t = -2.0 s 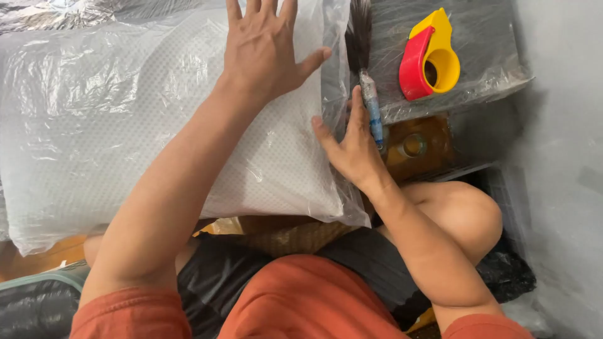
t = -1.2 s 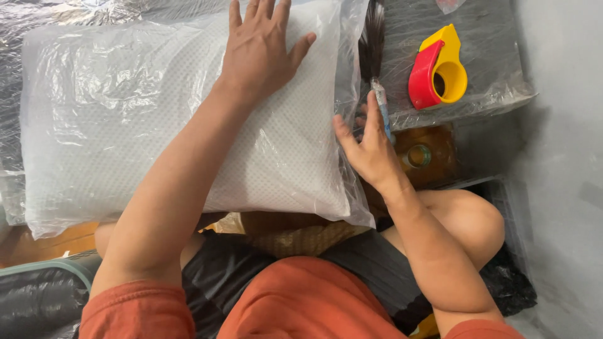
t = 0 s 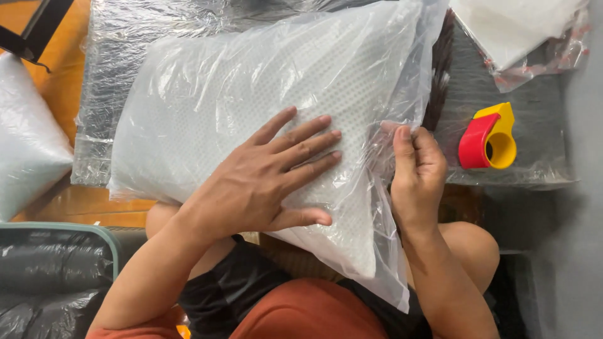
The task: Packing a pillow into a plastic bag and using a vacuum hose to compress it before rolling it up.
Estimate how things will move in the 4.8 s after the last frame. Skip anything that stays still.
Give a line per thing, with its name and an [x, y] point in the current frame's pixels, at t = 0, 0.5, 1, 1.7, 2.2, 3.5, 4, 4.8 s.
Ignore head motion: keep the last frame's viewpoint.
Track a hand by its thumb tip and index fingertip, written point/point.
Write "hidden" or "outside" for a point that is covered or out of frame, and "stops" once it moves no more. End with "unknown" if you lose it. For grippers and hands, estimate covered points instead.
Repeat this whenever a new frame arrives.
white pillow in a clear plastic bag: [273, 127] [272, 127] [277, 129] [274, 130] [270, 136] [211, 117] [227, 102] [241, 107]
left hand: [334, 224]/[342, 155] [330, 229]/[345, 158] [351, 170]/[358, 120] [361, 173]/[365, 97] [220, 96]/[192, 58] outside/[0, 56] [151, 116]/[120, 87] [257, 116]/[228, 59]
right hand: [405, 130]/[384, 129] [402, 132]/[384, 129] [399, 131]/[386, 128] [364, 153]/[389, 134] [367, 184]/[402, 138] [446, 86]/[405, 106] [401, 141]/[403, 140] [387, 151]/[389, 153]

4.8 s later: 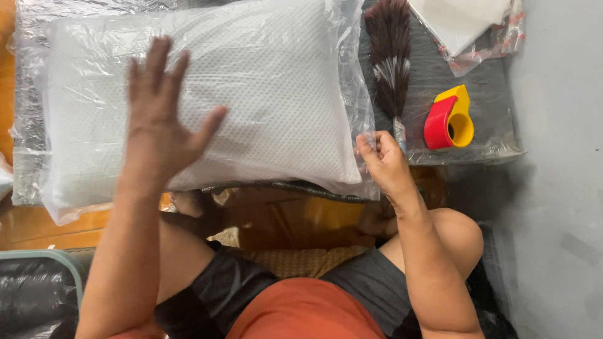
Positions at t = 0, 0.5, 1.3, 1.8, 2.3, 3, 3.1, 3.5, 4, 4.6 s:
white pillow in a clear plastic bag: [207, 104] [203, 114] [207, 118] [209, 112] [207, 115] [205, 115] stops
left hand: [226, 111]/[189, 51] [269, 140]/[246, 77] [288, 127]/[268, 129] [245, 85]/[233, 106] [254, 92]/[241, 109] [262, 102]/[248, 117] [261, 104]/[249, 118] [262, 105]/[250, 117] [256, 110]/[245, 122] [257, 115]/[247, 126]
right hand: [360, 138]/[361, 140] [355, 137]/[350, 137] [348, 131]/[343, 132] [328, 115]/[319, 106] [318, 132]/[325, 110] [334, 138]/[331, 136] [330, 140]/[327, 138] [333, 137]/[332, 132] [333, 139]/[337, 129] [323, 144]/[337, 126]

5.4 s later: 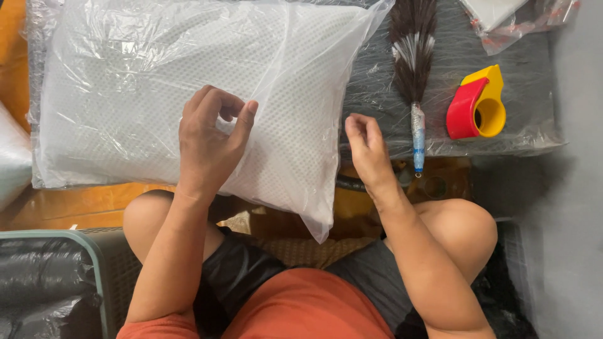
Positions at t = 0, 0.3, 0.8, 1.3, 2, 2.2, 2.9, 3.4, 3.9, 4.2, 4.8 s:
white pillow in a clear plastic bag: [198, 102] [203, 94] [179, 105] [181, 105] [190, 104] [189, 105] [184, 103] [185, 103] [209, 112] [211, 96] [247, 57]
left hand: [252, 101]/[241, 114] [230, 93]/[219, 104] [279, 149]/[232, 134] [264, 119]/[241, 133] [279, 131]/[262, 145] [291, 132]/[259, 141] [242, 106]/[230, 141] [250, 107]/[237, 142] [195, 111]/[181, 100] [51, 127]/[57, 143] [155, 136]/[169, 151]
right hand: [348, 119]/[351, 116] [336, 119]/[325, 117] [273, 160]/[292, 117] [288, 149]/[289, 124] [288, 135]/[308, 130] [288, 138]/[306, 133] [291, 143]/[277, 144] [285, 146]/[285, 139] [321, 129]/[325, 115] [368, 98]/[367, 95] [413, 85]/[433, 89]

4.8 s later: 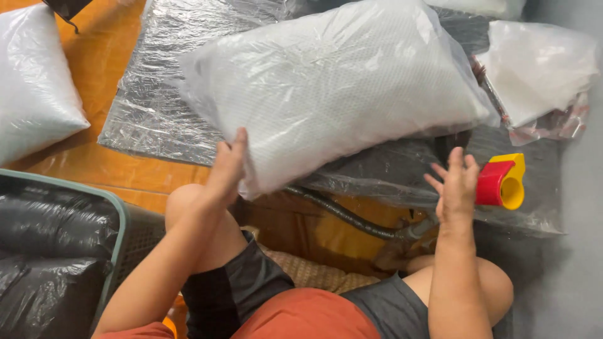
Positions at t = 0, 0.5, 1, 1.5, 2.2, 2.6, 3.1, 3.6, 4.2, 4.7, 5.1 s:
white pillow in a clear plastic bag: [334, 89] [363, 110] [375, 95] [368, 110] [372, 109] [334, 103] [316, 110] [346, 98] [347, 105] [341, 109] [337, 114]
left hand: [241, 129]/[235, 145] [298, 102]/[268, 90] [316, 102]/[298, 108] [315, 106]/[285, 103] [312, 107]/[306, 110] [466, 175]/[482, 175] [261, 100]/[217, 88] [290, 93]/[273, 101] [298, 116]/[256, 105] [294, 158]/[260, 114] [323, 157]/[290, 92]
right hand: [461, 148]/[470, 157] [408, 143]/[440, 139] [423, 110]/[444, 94] [376, 169]/[418, 127] [389, 167]/[437, 143] [443, 148]/[429, 143] [371, 173]/[373, 166] [398, 158]/[406, 148] [385, 174]/[401, 178] [370, 187]/[383, 197] [328, 228]/[344, 246]

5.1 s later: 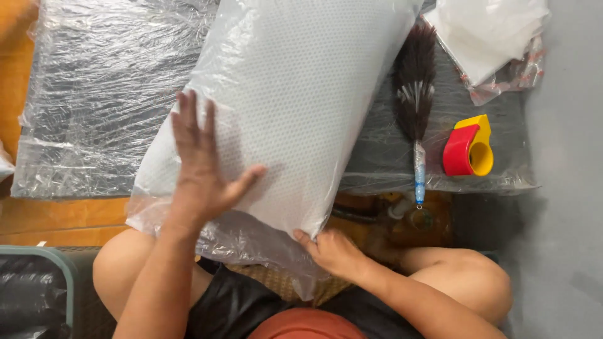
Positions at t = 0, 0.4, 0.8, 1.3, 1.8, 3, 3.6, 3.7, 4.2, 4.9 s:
white pillow in a clear plastic bag: [278, 113] [282, 106] [275, 105] [273, 107] [269, 115] [280, 112] [311, 97] [308, 100] [304, 115] [305, 111]
black vacuum hose with gray nozzle: [360, 217] [360, 217] [360, 217] [360, 217] [360, 217] [360, 217] [360, 217] [361, 219] [365, 232] [371, 248]
left hand: [268, 167]/[204, 103] [301, 204]/[258, 143] [303, 203]/[256, 149] [303, 200]/[256, 144] [303, 196]/[255, 140] [199, 136]/[146, 123] [262, 141]/[226, 120] [258, 136]/[219, 115] [335, 250]/[325, 246] [351, 192]/[356, 196]
right hand: [296, 236]/[318, 249] [316, 245]/[336, 246] [355, 6]/outside outside outside [338, 169]/[373, 147] [406, 106]/[417, 102] [447, 120]/[459, 110] [405, 204]/[418, 204] [362, 227]/[378, 219]

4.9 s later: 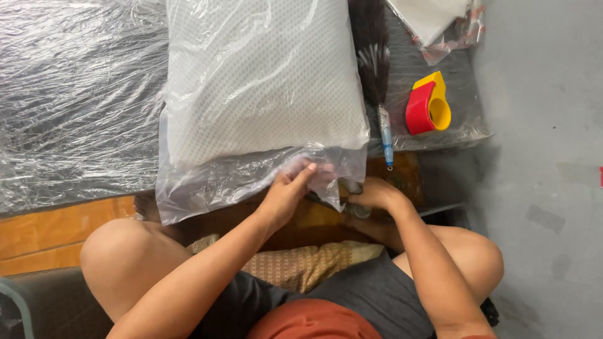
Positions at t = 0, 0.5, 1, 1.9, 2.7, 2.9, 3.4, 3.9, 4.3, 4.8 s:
black vacuum hose with gray nozzle: [351, 205] [349, 207] [360, 192] [360, 181] [360, 181] [360, 185] [363, 185] [361, 181] [361, 181] [354, 185]
left hand: [323, 161]/[330, 165] [330, 168]/[322, 167] [338, 173]/[330, 174] [339, 166]/[334, 167] [348, 176]/[340, 176] [346, 171]/[339, 172] [348, 187]/[345, 189] [345, 195]/[346, 198] [344, 191]/[342, 192] [347, 190]/[343, 195]
right hand: [340, 198]/[354, 190] [343, 229]/[347, 216] [351, 205]/[360, 192] [354, 192]/[361, 149] [355, 194]/[360, 151] [353, 199]/[359, 160] [359, 201]/[371, 177] [351, 187]/[373, 170] [355, 186]/[368, 168] [353, 166]/[351, 170]

